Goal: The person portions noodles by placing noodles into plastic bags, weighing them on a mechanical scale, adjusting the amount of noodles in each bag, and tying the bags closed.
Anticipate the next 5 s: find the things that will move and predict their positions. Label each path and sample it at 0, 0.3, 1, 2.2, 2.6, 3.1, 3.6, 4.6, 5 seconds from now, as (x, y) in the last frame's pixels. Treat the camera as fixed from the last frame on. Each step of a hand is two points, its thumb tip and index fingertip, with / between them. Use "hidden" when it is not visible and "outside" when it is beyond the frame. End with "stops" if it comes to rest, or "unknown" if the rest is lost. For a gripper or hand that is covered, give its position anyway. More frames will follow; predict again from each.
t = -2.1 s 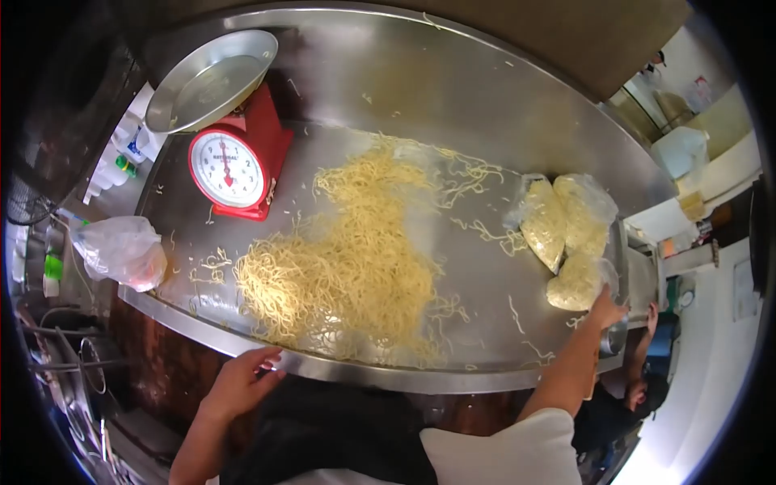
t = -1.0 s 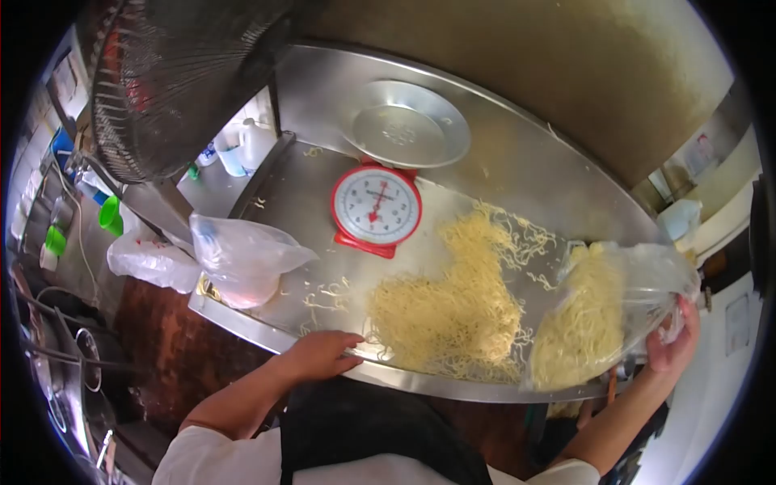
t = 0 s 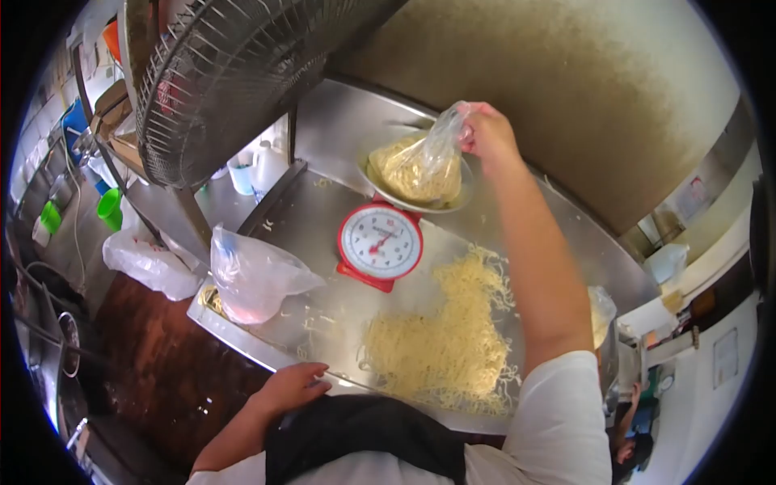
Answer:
clear plastic bag of noodles: (420, 166) (423, 170) (452, 174) (423, 172) (431, 174) (433, 172) (421, 176) (439, 166) (428, 167)
handful of long noodle strands: hidden hidden hidden (423, 149) (438, 130) (442, 101) (461, 83) (488, 82) (483, 81)
left hand: (329, 388)/(324, 371) (345, 388)/(342, 370) (458, 161)/(449, 127) (394, 150)/(398, 136) (425, 123)/(419, 123) (438, 75)/(447, 80) (470, 31)/(477, 41) outside unknown
right hand: (462, 116)/(458, 112) (511, 157)/(516, 138) (486, 180)/(484, 174) (441, 141)/(441, 138) (461, 126)/(461, 123) (443, 140)/(451, 131) (426, 154)/(427, 156) (458, 111)/(451, 106) unknown

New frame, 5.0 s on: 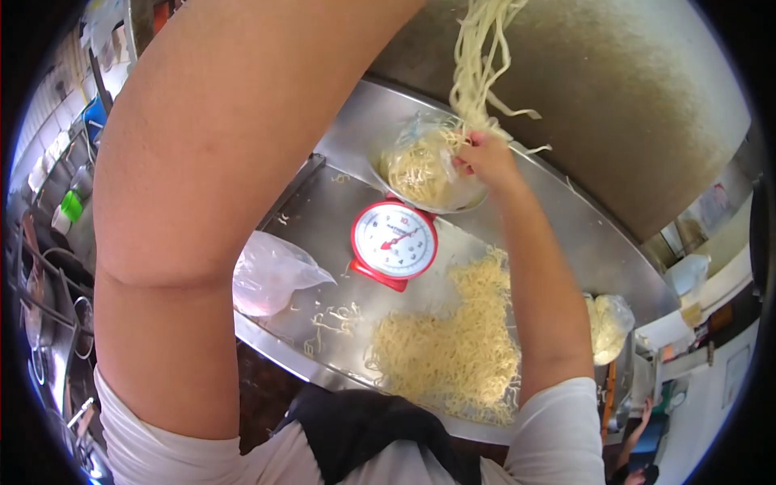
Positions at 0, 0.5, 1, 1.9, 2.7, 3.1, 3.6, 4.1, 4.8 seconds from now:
handful of long noodle strands: (489, 69) (478, 67) (464, 65) hidden hidden hidden hidden hidden hidden

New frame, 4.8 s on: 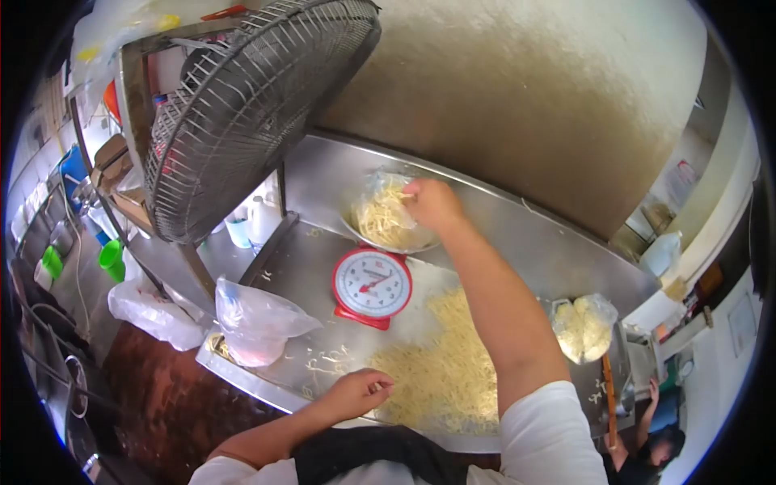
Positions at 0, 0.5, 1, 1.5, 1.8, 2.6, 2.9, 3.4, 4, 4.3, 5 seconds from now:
clear plastic bag of noodles: (387, 211) (387, 211) (387, 211) (387, 211) (387, 211) (397, 215) (402, 212) (396, 212) (402, 212) stops
small bunch of noodle strands: (400, 196) (420, 169) (421, 160) (417, 142) (427, 144) (458, 93) (441, 309) hidden hidden hidden hidden
left hand: (391, 394)/(390, 386) (399, 193)/(392, 169) (412, 135)/(420, 144) (413, 79)/(421, 90) (419, 132)/(425, 143) (459, 22)/(463, 44) (444, 285)/(446, 301) (410, 359)/(408, 348) (386, 176)/(369, 171) (403, 187)/(377, 177) (363, 180)/(368, 188)
right hand: (412, 200)/(409, 193) (429, 162)/(430, 160) (433, 171)/(434, 164) (415, 163)/(413, 171) (430, 143)/(426, 146) (418, 198)/(416, 187) (436, 179)/(429, 171) (420, 179)/(420, 170) (440, 186)/(443, 184) (437, 211)/(447, 200) (468, 191)/(462, 192)

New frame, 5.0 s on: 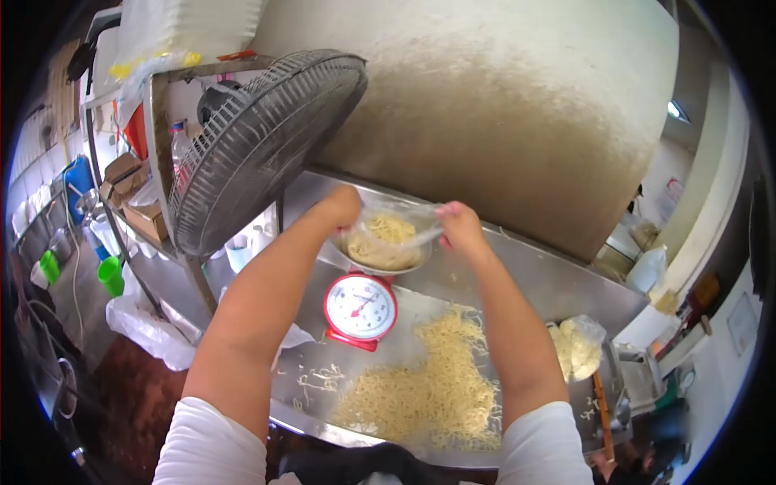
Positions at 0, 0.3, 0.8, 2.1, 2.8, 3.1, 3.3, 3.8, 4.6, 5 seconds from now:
clear plastic bag of noodles: (387, 238) (411, 222) (377, 410) (372, 415) (357, 420) (364, 418) (371, 418) (366, 421) (366, 432) (362, 428)
left hand: (351, 210)/(355, 217) (374, 147)/(386, 133) (332, 384)/(341, 377) (364, 402)/(360, 395) (361, 409)/(354, 405) (364, 408)/(359, 401) (367, 412)/(365, 404) (370, 405)/(365, 400) (358, 417)/(351, 417) (351, 414)/(345, 411)
right hand: (442, 218)/(436, 219) (478, 149)/(472, 146) (439, 388)/(435, 389) (371, 398)/(370, 395) (361, 368)/(360, 382) (370, 392)/(370, 392) (379, 435)/(379, 406) (355, 398)/(357, 394) (371, 417)/(375, 423) (356, 410)/(356, 416)

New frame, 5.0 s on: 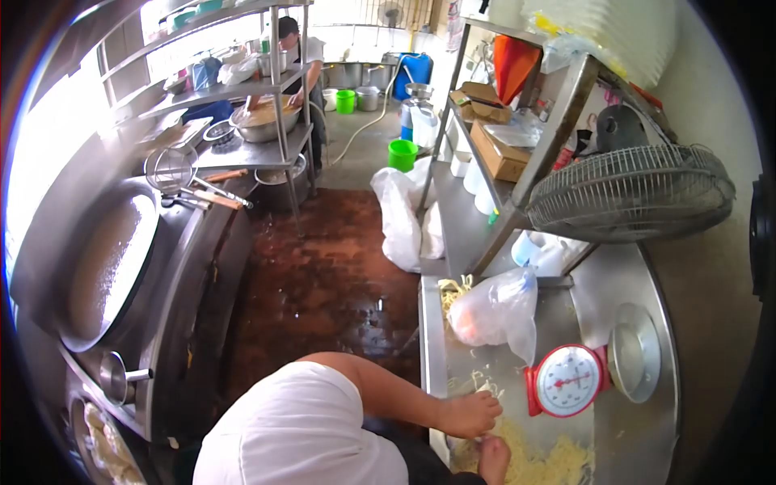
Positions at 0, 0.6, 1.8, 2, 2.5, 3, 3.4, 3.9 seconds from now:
clear plastic bag of noodles: (467, 449) (470, 440) (474, 444) (423, 462) (138, 421) hidden hidden hidden
left hand: (478, 433)/(478, 427) (484, 421)/(503, 420) (485, 444)/(483, 436) (438, 447)/(428, 444) (131, 414)/(135, 421) (110, 384)/(109, 369) (337, 470)/(354, 451) outside/(440, 484)
right hand: (485, 437)/(476, 437) (498, 419)/(512, 410) (488, 453)/(493, 445) (464, 459)/(471, 445) (297, 457)/(298, 448) (247, 457)/(252, 445) outside outside/(440, 484)

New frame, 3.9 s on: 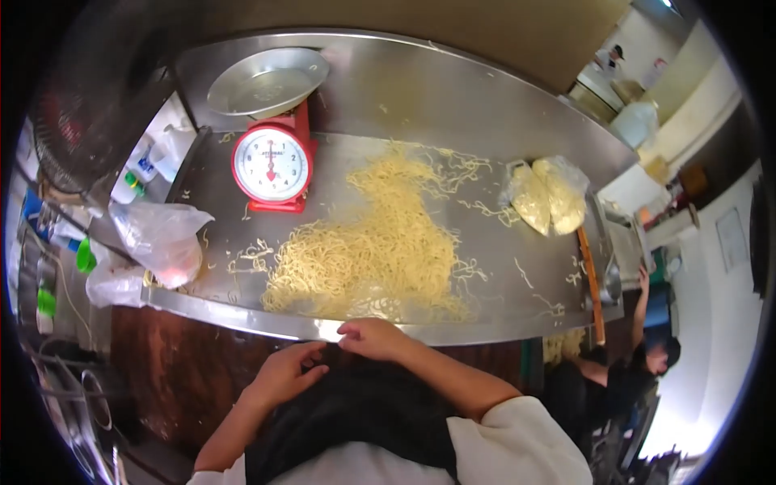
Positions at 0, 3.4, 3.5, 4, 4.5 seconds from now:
clear plastic bag of noodles: (529, 199) hidden (534, 196) (318, 227) (250, 269)
left hand: (325, 373)/(321, 347) (309, 345)/(297, 331) (311, 339)/(300, 324) (253, 213)/(268, 204) (222, 240)/(228, 245)
right hand: (341, 346)/(342, 335) (581, 150)/(578, 155) (594, 148)/(593, 156) (418, 112)/(420, 136) (296, 199)/(307, 229)

